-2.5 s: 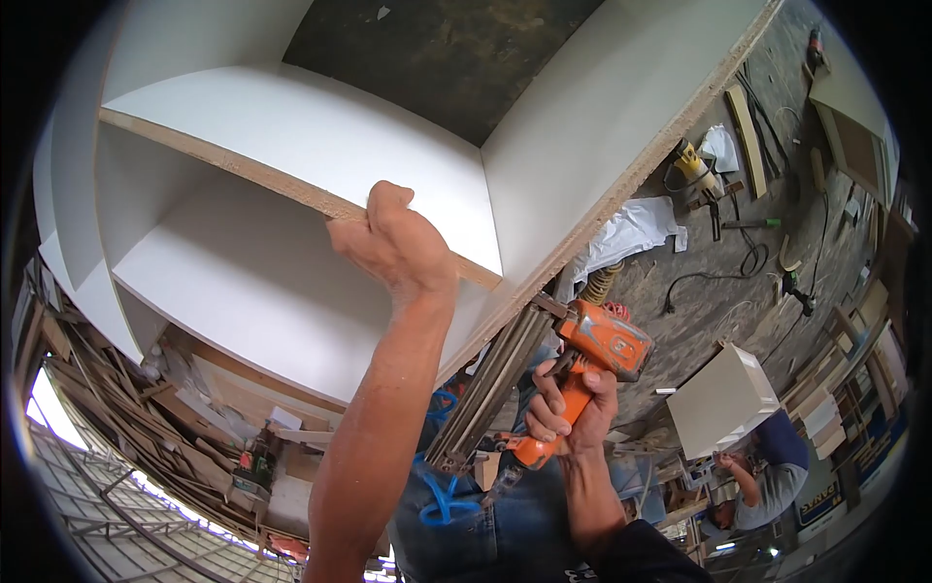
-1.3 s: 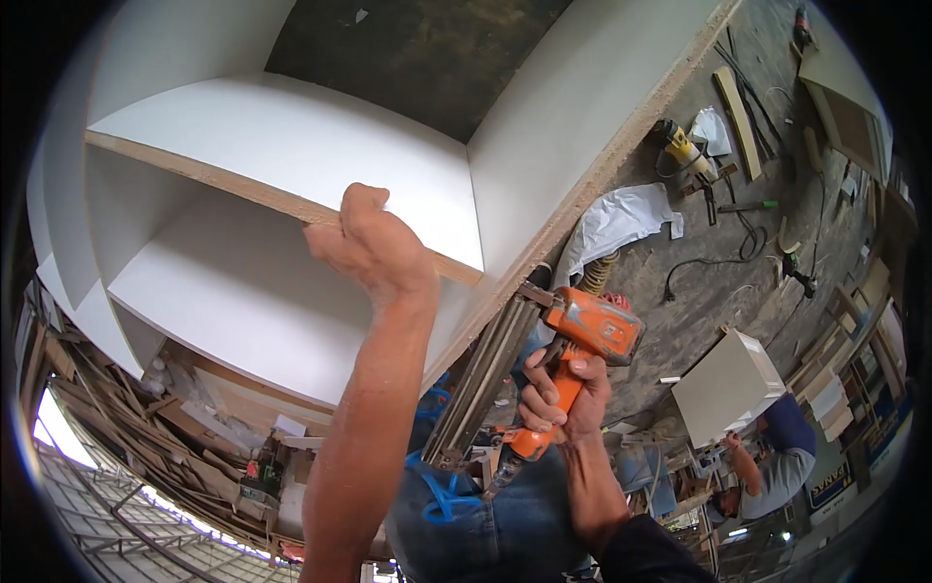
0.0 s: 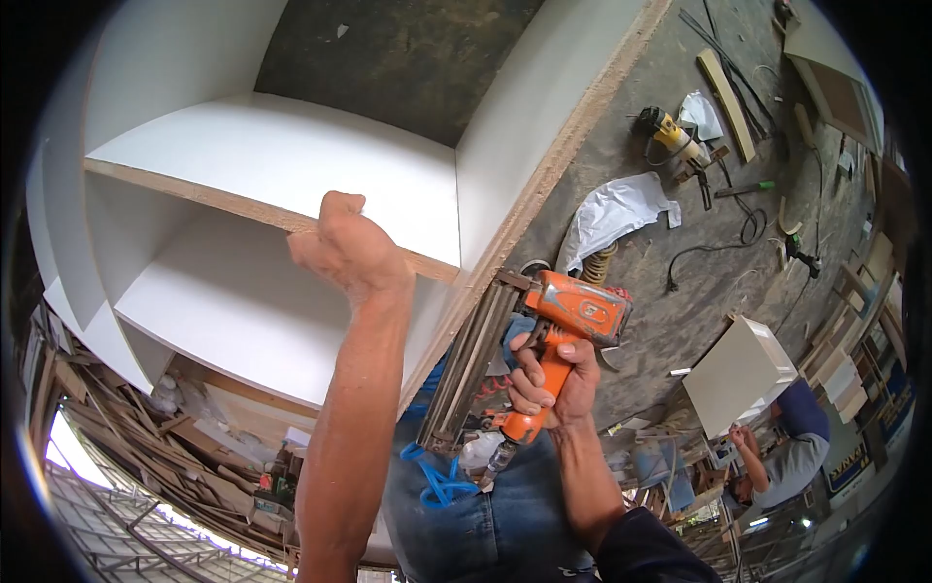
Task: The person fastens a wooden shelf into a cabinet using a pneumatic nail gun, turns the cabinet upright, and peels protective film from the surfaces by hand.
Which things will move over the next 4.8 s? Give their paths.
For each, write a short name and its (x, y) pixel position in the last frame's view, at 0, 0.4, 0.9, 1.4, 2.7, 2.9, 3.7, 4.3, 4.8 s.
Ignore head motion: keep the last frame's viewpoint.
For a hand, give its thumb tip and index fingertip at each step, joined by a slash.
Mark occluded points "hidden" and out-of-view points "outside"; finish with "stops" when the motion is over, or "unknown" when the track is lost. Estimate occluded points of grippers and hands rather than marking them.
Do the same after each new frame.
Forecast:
orange pneumatic nail gun: (542, 335) (542, 334) (543, 334) (543, 297) (510, 212) (511, 210) (510, 210) (516, 217) (517, 222)
blue coiled air hose: (438, 478) (438, 477) (438, 474) (445, 390) (449, 314) (449, 312) (446, 310) (448, 328) (443, 332)
left hand: (349, 194)/(336, 215) (351, 195)/(335, 216) (344, 191)/(352, 209) (260, 222)/(242, 213) (277, 111)/(269, 106) stops
right hand: (568, 345)/(515, 338) (567, 343)/(515, 339) (565, 342)/(516, 339) (548, 307)/(532, 294) (506, 213)/(491, 209) (507, 211)/(493, 208) (506, 212)/(493, 210) (509, 227)/(492, 220) (512, 233)/(494, 226)

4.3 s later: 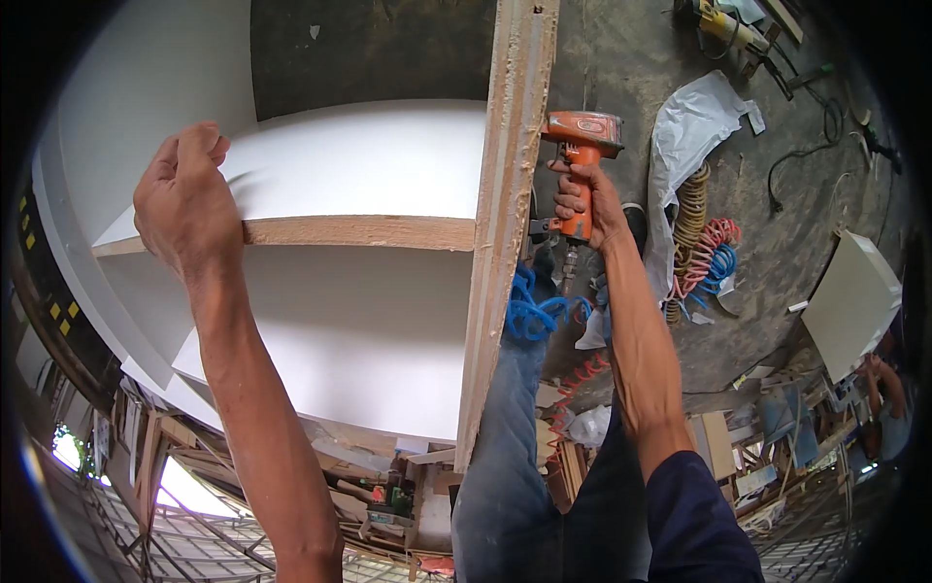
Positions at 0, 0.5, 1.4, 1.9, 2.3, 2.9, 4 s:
orange pneumatic nail gun: (580, 153) (582, 158) (592, 177) (592, 177) (597, 181) (612, 202) (620, 251)
blue coiled air hose: (533, 309) (528, 318) (524, 359) (522, 357) (524, 362) (523, 398) (476, 498)
right hand: (575, 166)/(552, 164) (580, 172)/(556, 170) (592, 200)/(561, 194) (591, 200)/(567, 195) (598, 202)/(566, 198) (614, 233)/(574, 221) (616, 279)/(585, 281)

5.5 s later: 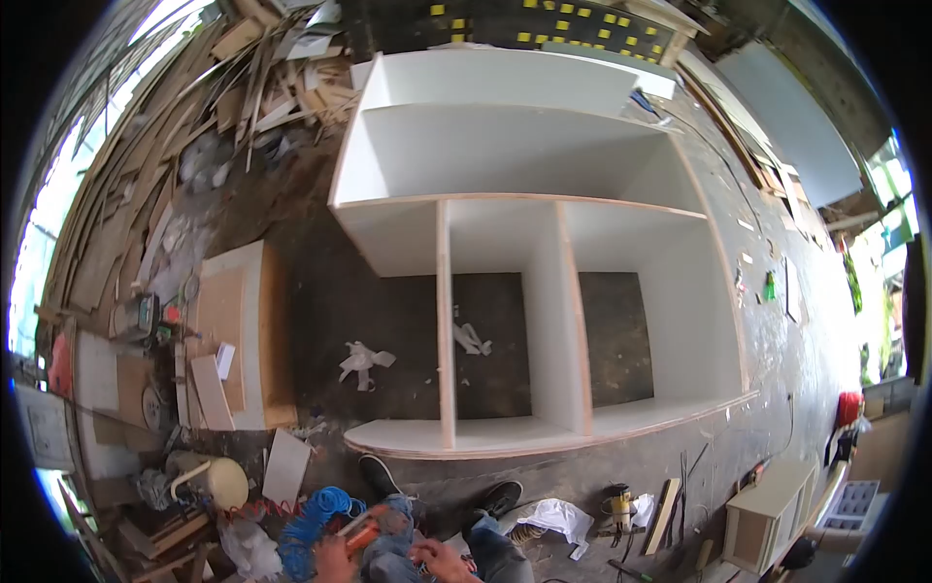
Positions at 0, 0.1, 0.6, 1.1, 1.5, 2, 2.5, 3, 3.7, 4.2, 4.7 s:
orange pneumatic nail gun: (361, 531) (335, 525) (310, 483) (327, 463) (341, 472) (330, 471) stops
black tape measure with strap: hidden hidden hidden (350, 427) (350, 427) (346, 424) (342, 421) (338, 418) (265, 437) hidden hidden
blue coiled air hose: (310, 525) (286, 535) (279, 524) (294, 500) (308, 509) (306, 505) (306, 505) (306, 505) hidden hidden hidden
left hand: (354, 559)/(344, 546) (327, 553)/(317, 540) (314, 509)/(303, 504) (334, 483)/(325, 483) (346, 497)/(336, 491) (402, 441)/(390, 431) (349, 473)/(343, 464) (364, 441)/(355, 422) (290, 447)/(286, 446) (209, 332)/(216, 338) (249, 138)/(255, 141)
right hand: (411, 554)/(408, 551) (412, 533)/(415, 526) (374, 433)/(381, 428) (375, 435)/(390, 433) (379, 442)/(389, 434) (378, 442)/(391, 433) (373, 434)/(392, 432) (377, 442)/(389, 434) (367, 436)/(396, 436) (371, 444)/(400, 442) (323, 299)/(338, 311)

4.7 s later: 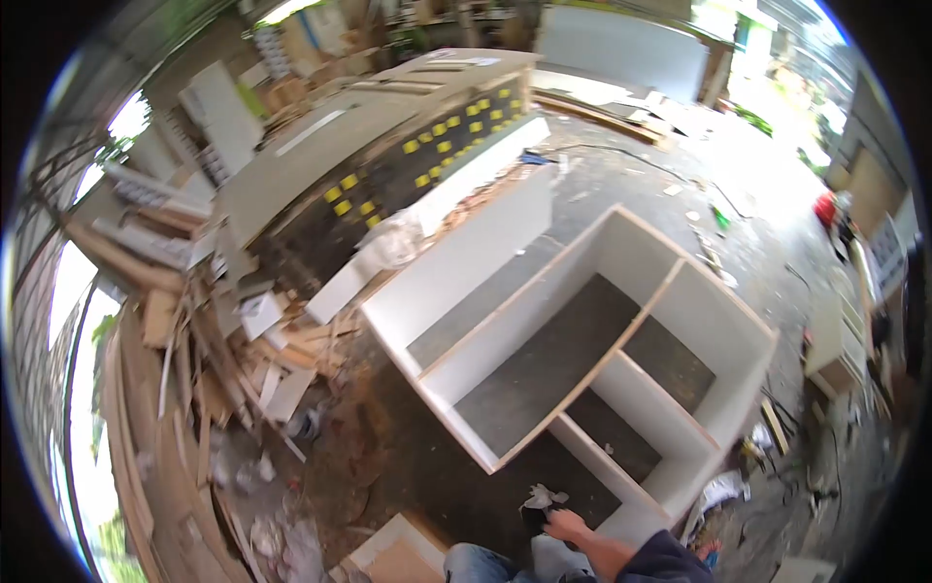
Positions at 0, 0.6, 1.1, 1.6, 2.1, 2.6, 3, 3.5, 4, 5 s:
white plywood cabinet with shelves: (582, 364) (586, 358) (591, 347) (598, 333) (612, 268) (700, 225) (716, 176) (732, 156) (741, 148) (776, 150)
black tape measure with strap: hidden hidden hidden hidden (616, 137) (659, 74) (685, 91) (711, 86) (717, 91) (741, 100)
left hand: (430, 503)/(421, 496) (383, 408)/(377, 401) unknown
right hand: (542, 527)/(550, 523) (461, 456)/(464, 453) unknown

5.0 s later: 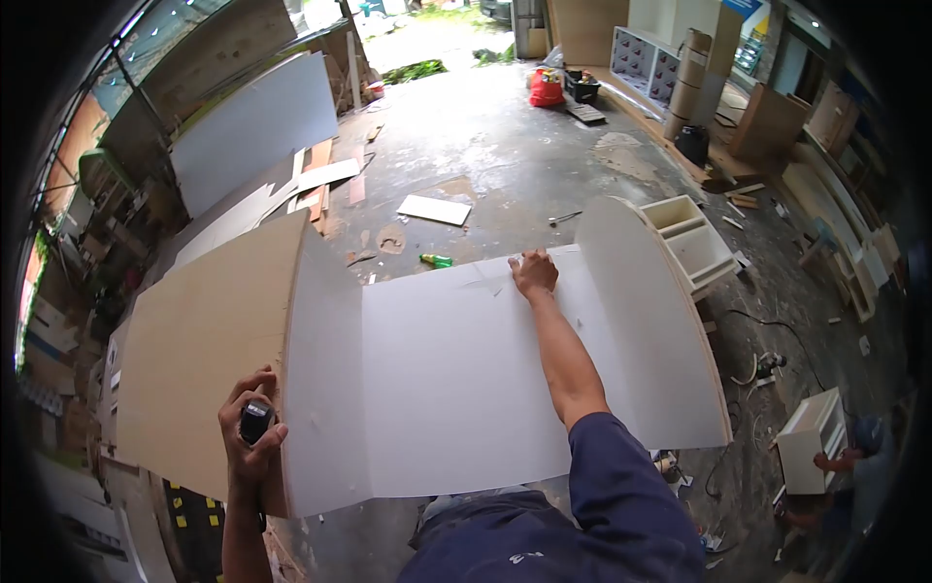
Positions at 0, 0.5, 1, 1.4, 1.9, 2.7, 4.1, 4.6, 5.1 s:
crumpled scrap of protective film: hidden hidden hidden (501, 288) (499, 287) (469, 278) (447, 463) stops
right hand: (514, 262)/(522, 259) (501, 248)/(506, 252) (432, 248)/(432, 254) (529, 276)/(544, 267) (521, 275)/(527, 270) (463, 297)/(463, 300) (557, 246)/(557, 244) (548, 246)/(549, 245) (563, 256)/(564, 253)

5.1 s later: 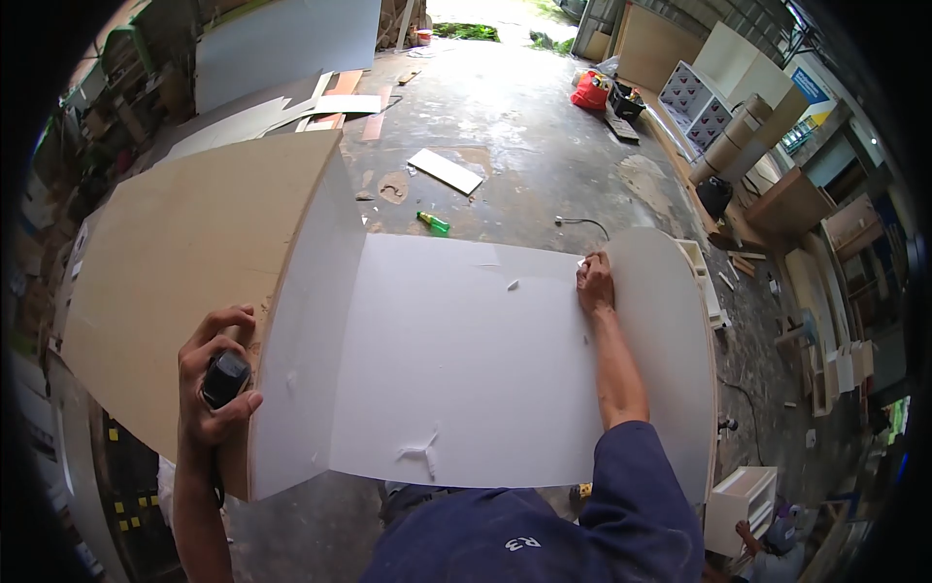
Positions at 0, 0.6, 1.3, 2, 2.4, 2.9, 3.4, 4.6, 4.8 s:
black tape measure with strap: (224, 379) (226, 379) (227, 378) (230, 378) (239, 388) (246, 389) (250, 387) (255, 386) (242, 378)
short strip of protective film: (582, 264) (580, 324) (537, 350) stops
long strip of protective film: hidden hidden hidden hidden hidden (474, 245) (399, 243) (349, 419) (351, 393)
right hand: (583, 266)/(584, 263) (570, 299)/(567, 304) (495, 265)/(498, 267) (480, 268)/(496, 264) (491, 263)/(494, 266) (476, 252)/(479, 256) (414, 244)/(405, 243) (363, 499)/(367, 494) (374, 428)/(374, 401)

